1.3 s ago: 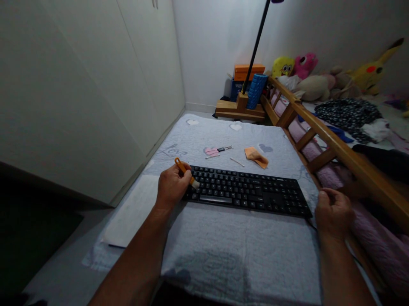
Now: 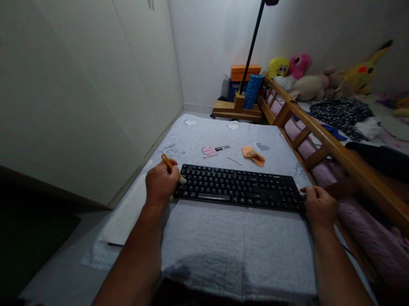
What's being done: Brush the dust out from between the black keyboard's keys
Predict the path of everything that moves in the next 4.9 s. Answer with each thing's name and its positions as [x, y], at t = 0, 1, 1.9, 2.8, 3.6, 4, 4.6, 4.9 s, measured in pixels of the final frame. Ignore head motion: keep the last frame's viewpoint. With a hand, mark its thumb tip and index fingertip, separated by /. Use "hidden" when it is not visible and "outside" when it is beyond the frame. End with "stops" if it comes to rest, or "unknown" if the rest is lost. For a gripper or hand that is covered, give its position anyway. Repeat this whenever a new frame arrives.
small orange-handled brush: [173, 168] [171, 168] [174, 166] [168, 166] [185, 165] [176, 164] [174, 163] [179, 165]
left hand: [175, 167]/[176, 166] [173, 166]/[174, 164] [177, 164]/[177, 164] [171, 164]/[172, 162] [191, 164]/[188, 164] [178, 163]/[178, 162] [179, 162]/[178, 161] [183, 163]/[182, 163]

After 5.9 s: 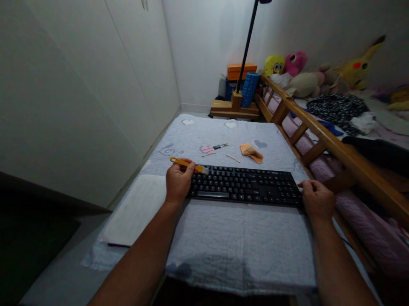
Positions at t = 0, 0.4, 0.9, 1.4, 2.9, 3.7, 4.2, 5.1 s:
small orange-handled brush: [190, 165] [186, 164] [175, 163] [170, 162] [174, 164] [188, 167] [182, 167] [174, 165]
left hand: [195, 162]/[192, 164] [189, 163]/[188, 163] [177, 162]/[177, 161] [171, 157]/[174, 160] [176, 162]/[176, 161] [191, 163]/[188, 163] [184, 164]/[183, 163] [176, 163]/[176, 161]

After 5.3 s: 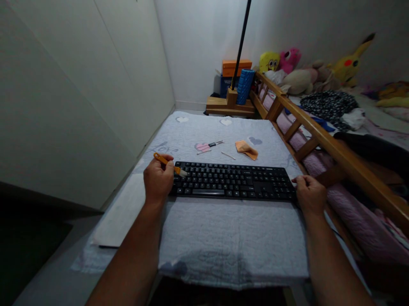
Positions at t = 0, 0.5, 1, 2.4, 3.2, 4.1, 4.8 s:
small orange-handled brush: [170, 166] [163, 161] [162, 161] [183, 169] [173, 167] [175, 168] [166, 165]
left hand: [171, 162]/[172, 159] [166, 159]/[167, 157] [166, 157]/[164, 155] [189, 164]/[183, 164] [177, 165]/[174, 164] [177, 166]/[176, 164] [171, 163]/[170, 161]

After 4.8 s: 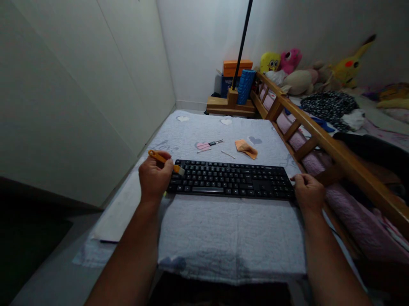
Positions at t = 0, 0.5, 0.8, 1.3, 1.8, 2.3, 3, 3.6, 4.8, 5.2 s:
small orange-handled brush: [166, 162] [184, 166] [173, 165] [163, 164] [187, 167] [175, 165] [157, 165] [190, 173] [194, 176] [182, 175]
left hand: [171, 160]/[170, 158] [189, 164]/[186, 163] [176, 163]/[175, 161] [164, 162]/[165, 159] [191, 165]/[189, 165] [178, 163]/[177, 163] [160, 165]/[159, 165] [196, 170]/[191, 170] [199, 174]/[195, 174] [186, 173]/[184, 171]

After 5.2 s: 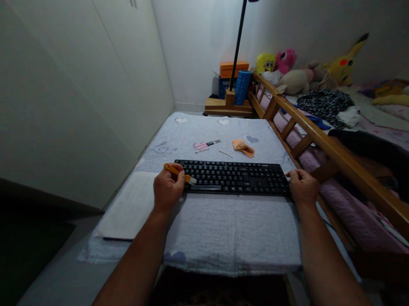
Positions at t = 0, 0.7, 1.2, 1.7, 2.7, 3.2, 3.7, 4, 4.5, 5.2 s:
small orange-handled brush: [180, 174] [161, 173] [162, 173] [155, 173] [187, 179] [176, 178] [163, 177] [158, 176] [159, 167] [199, 154]
left hand: [184, 172]/[182, 171] [163, 171]/[163, 169] [166, 169]/[164, 168] [158, 172]/[159, 169] [192, 178]/[189, 180] [180, 176]/[178, 176] [165, 174]/[165, 171] [159, 173]/[159, 170] [164, 166]/[162, 168] [204, 154]/[202, 155]

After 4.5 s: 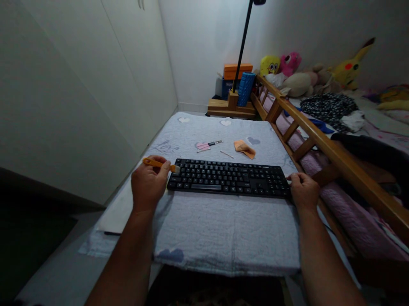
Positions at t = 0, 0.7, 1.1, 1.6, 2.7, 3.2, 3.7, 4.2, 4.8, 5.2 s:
small orange-handled brush: [161, 165] [200, 154] [184, 153] [187, 153] [187, 154] [173, 152] [185, 152] [183, 153] [165, 151] [159, 149]
left hand: [166, 163]/[164, 166] [205, 153]/[203, 154] [189, 152]/[188, 154] [190, 152]/[189, 154] [190, 152]/[187, 154] [176, 150]/[173, 150] [188, 150]/[185, 151] [185, 152]/[182, 152] [168, 150]/[165, 150] [163, 148]/[159, 146]

